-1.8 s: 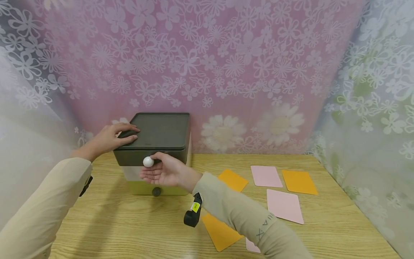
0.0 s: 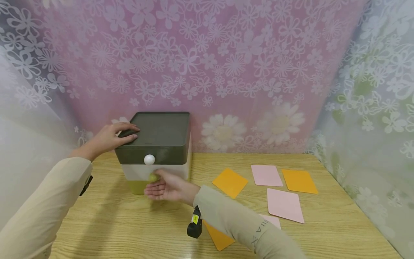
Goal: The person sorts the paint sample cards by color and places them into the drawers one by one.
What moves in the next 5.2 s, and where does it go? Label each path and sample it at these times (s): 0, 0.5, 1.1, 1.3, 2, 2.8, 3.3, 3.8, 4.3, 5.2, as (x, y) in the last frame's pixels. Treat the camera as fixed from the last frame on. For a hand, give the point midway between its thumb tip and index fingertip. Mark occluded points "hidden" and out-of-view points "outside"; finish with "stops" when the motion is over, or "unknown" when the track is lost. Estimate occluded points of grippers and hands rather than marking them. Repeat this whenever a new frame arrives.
white drawer with yellow-green knob: (154, 173) (153, 177) (149, 188) stops
orange paint sample card: (220, 237) (220, 237) (220, 237) (220, 237) (220, 237) (220, 237) (224, 226) (223, 226) (223, 217) (194, 178)
right hand: (154, 179) (152, 186) (146, 206) (146, 207) (183, 216) (224, 214) (226, 221) (229, 219) (228, 205) (212, 174)

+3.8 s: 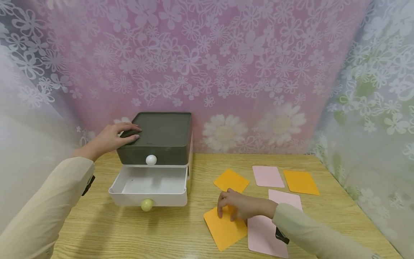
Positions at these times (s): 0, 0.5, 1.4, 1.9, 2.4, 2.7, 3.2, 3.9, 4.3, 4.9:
orange paint sample card: (225, 226) (224, 217) (197, 177) (163, 185) (157, 179) stops
right hand: (230, 219) (229, 205) (213, 174) (183, 182) (170, 179) (168, 180) (166, 181) (177, 172) (207, 170) (233, 179)

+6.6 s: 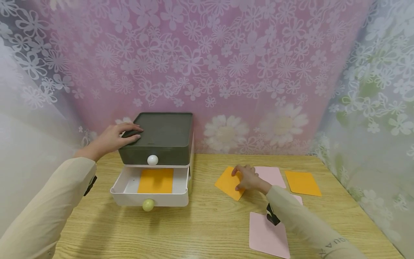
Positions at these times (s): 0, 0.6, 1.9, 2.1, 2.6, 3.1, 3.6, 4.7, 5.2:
orange paint sample card: (232, 183) (234, 184) (170, 193) (159, 189) (155, 181) stops
right hand: (238, 182) (244, 177) (188, 189) (179, 187) (170, 180) (166, 181) (168, 183) (200, 173) (246, 174)

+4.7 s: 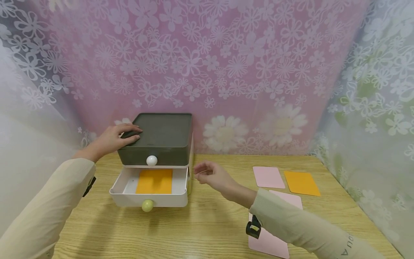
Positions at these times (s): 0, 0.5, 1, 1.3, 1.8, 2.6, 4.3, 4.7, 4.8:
orange paint sample card: (302, 183) (302, 183) (302, 183) (302, 183) (301, 183) (301, 183) (284, 171) (256, 175) (247, 177)
right hand: (199, 173) (245, 174) (281, 171) (293, 173) (304, 179) (304, 181) (292, 168) (267, 171) (258, 173)

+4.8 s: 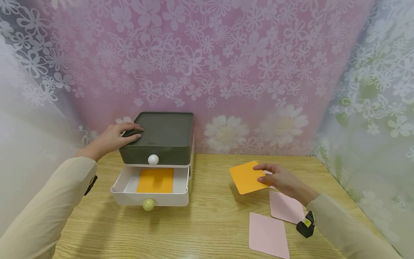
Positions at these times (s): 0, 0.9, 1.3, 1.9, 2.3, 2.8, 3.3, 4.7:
orange paint sample card: (249, 177) (177, 196) (157, 187) (153, 181) stops
right hand: (260, 173) (194, 190) (177, 184) (166, 178) (164, 180) (169, 179) (163, 177) (150, 205)

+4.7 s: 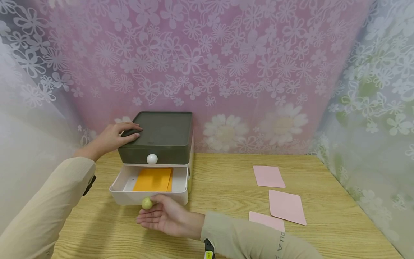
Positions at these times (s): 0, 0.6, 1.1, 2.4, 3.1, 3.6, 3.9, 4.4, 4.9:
white drawer with yellow-green knob: (151, 187) (156, 174) stops
yellow-green drawer with dark knob: hidden (143, 187) (143, 187) (157, 194) (155, 202) stops
right hand: (150, 204) (157, 182) (157, 182) (157, 202) (153, 221) (154, 224) (164, 211) (211, 191) (251, 197)

